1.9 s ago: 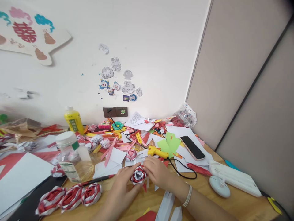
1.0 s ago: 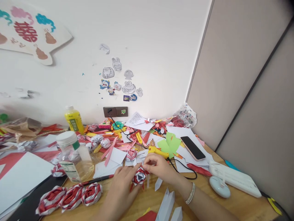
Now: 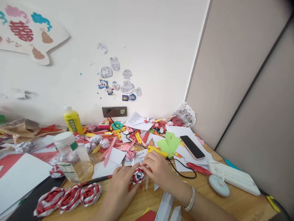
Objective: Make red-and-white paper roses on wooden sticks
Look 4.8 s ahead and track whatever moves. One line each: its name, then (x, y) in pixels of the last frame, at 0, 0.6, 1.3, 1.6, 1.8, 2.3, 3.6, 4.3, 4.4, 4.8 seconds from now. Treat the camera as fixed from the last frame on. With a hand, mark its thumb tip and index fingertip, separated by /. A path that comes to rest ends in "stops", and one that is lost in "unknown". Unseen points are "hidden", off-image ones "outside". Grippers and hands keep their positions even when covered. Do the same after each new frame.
red-and-white paper rose: (138, 176) (138, 175) (135, 171) (133, 170) (132, 170) (139, 174) (139, 181) (140, 174) (140, 176) (140, 178)
left hand: (135, 181)/(141, 164) (134, 181)/(141, 164) (136, 176)/(136, 161) (135, 174)/(134, 161) (137, 173)/(133, 160) (140, 181)/(137, 164) (139, 189)/(144, 171) (142, 185)/(140, 164) (143, 186)/(141, 164) (144, 186)/(142, 168)
right hand: (141, 166)/(143, 168) (142, 164)/(144, 168) (142, 164)/(137, 166) (143, 163)/(137, 160) (141, 162)/(140, 162) (141, 161)/(142, 163) (141, 171)/(141, 172) (142, 164)/(142, 166) (140, 165)/(141, 169) (142, 166)/(140, 171)

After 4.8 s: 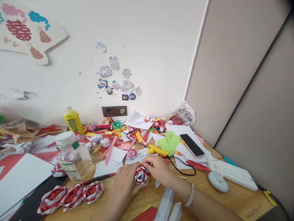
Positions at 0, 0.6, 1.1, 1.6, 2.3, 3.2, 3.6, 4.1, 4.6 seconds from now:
red-and-white paper rose: (141, 176) (136, 171) (134, 171) (135, 171) (137, 174) stops
left hand: (145, 183)/(143, 166) (139, 176)/(138, 160) (138, 175)/(137, 161) (139, 176)/(139, 163) (138, 178)/(140, 165) (136, 178)/(141, 165) (135, 178)/(140, 166) stops
right hand: (143, 164)/(141, 170) (143, 162)/(139, 158) (144, 169)/(135, 167) (145, 164)/(138, 164) (141, 165)/(141, 167) (143, 164)/(143, 169) (142, 164)/(142, 166) (142, 163)/(142, 166) (142, 164)/(140, 168)

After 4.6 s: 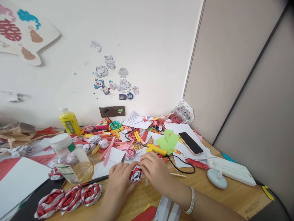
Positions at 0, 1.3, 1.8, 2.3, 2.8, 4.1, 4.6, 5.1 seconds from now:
red-and-white paper rose: (136, 174) (133, 171) (133, 170) (131, 168) (136, 175) (138, 177) (137, 176) (135, 174)
left hand: (132, 177)/(138, 165) (134, 173)/(135, 162) (133, 173)/(134, 161) (138, 173)/(132, 159) (142, 182)/(137, 163) (141, 184)/(141, 165) (140, 183)/(141, 164) (140, 179)/(141, 164)
right hand: (140, 164)/(138, 169) (137, 171)/(133, 163) (136, 170)/(134, 164) (140, 159)/(137, 159) (140, 158)/(140, 160) (138, 167)/(142, 164) (142, 166)/(142, 168) (144, 166)/(139, 166)

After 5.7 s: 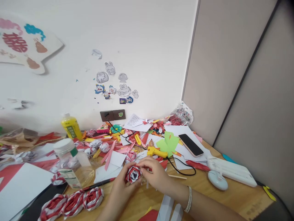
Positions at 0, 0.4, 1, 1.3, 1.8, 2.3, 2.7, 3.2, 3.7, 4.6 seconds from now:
red-and-white paper rose: (133, 175) (132, 175) (137, 176) (136, 177) (132, 170) (133, 173) (135, 172) (132, 165) (130, 166) (134, 166)
yellow hot glue gun: (156, 152) (156, 152) (156, 152) (156, 152) (156, 152) (153, 151) (157, 144) (158, 149) (155, 156) (154, 157)
left hand: (140, 176)/(136, 163) (140, 176)/(132, 164) (144, 182)/(139, 165) (141, 183)/(139, 167) (138, 173)/(131, 159) (138, 175)/(132, 161) (139, 176)/(133, 164) (132, 171)/(130, 160) (130, 171)/(129, 162) (132, 172)/(131, 163)
right hand: (142, 168)/(135, 165) (139, 166)/(140, 164) (140, 165)/(142, 162) (139, 165)/(143, 163) (141, 161)/(145, 163) (158, 155)/(154, 151) (160, 150)/(157, 142) (155, 150)/(155, 149) (151, 159)/(153, 158) (150, 159)/(153, 159)

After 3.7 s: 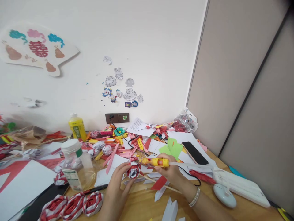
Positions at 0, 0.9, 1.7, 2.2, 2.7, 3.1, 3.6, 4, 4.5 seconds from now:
red-and-white paper rose: (133, 171) (136, 171) (136, 172) (134, 170) (134, 169) (136, 171) (139, 173) (138, 173) (140, 176)
yellow hot glue gun: (158, 163) (157, 163) (157, 161) (157, 161) (157, 160) (156, 159) (152, 156) stops
left hand: (132, 176)/(131, 166) (134, 178)/(134, 167) (134, 177)/(133, 167) (133, 176)/(131, 166) (133, 175)/(131, 165) (133, 177)/(131, 166) (134, 180)/(136, 167) stops
right hand: (154, 165)/(156, 164) (153, 165)/(156, 165) (153, 164)/(156, 163) (154, 163)/(156, 162) (153, 162)/(157, 161) (160, 161)/(156, 155) (147, 165)/(142, 161) (146, 168)/(141, 164) (146, 167)/(141, 166)

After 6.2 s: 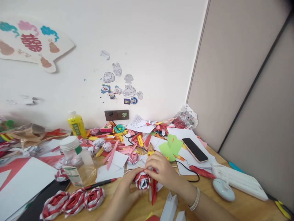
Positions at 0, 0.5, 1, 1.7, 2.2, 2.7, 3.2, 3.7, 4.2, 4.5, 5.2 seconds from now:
red-and-white paper rose: (142, 180) (142, 180) (142, 179) (142, 177) (140, 173) (138, 173) (137, 172) (138, 176) (139, 178) (139, 180) (130, 172)
left hand: (143, 188)/(144, 170) (143, 188)/(145, 170) (140, 188)/(143, 170) (143, 185)/(143, 170) (141, 181)/(139, 165) (140, 180)/(138, 165) (140, 179)/(135, 166) (143, 181)/(139, 165) (146, 185)/(143, 168) (146, 186)/(143, 169) (139, 174)/(134, 162)
right hand: (144, 170)/(144, 171) (144, 171)/(146, 172) (145, 168)/(145, 172) (147, 165)/(144, 168) (148, 162)/(142, 165) (147, 161)/(140, 165) (147, 164)/(141, 163) (145, 168)/(141, 165) (144, 167)/(143, 171) (143, 170)/(144, 171) (160, 176)/(161, 176)

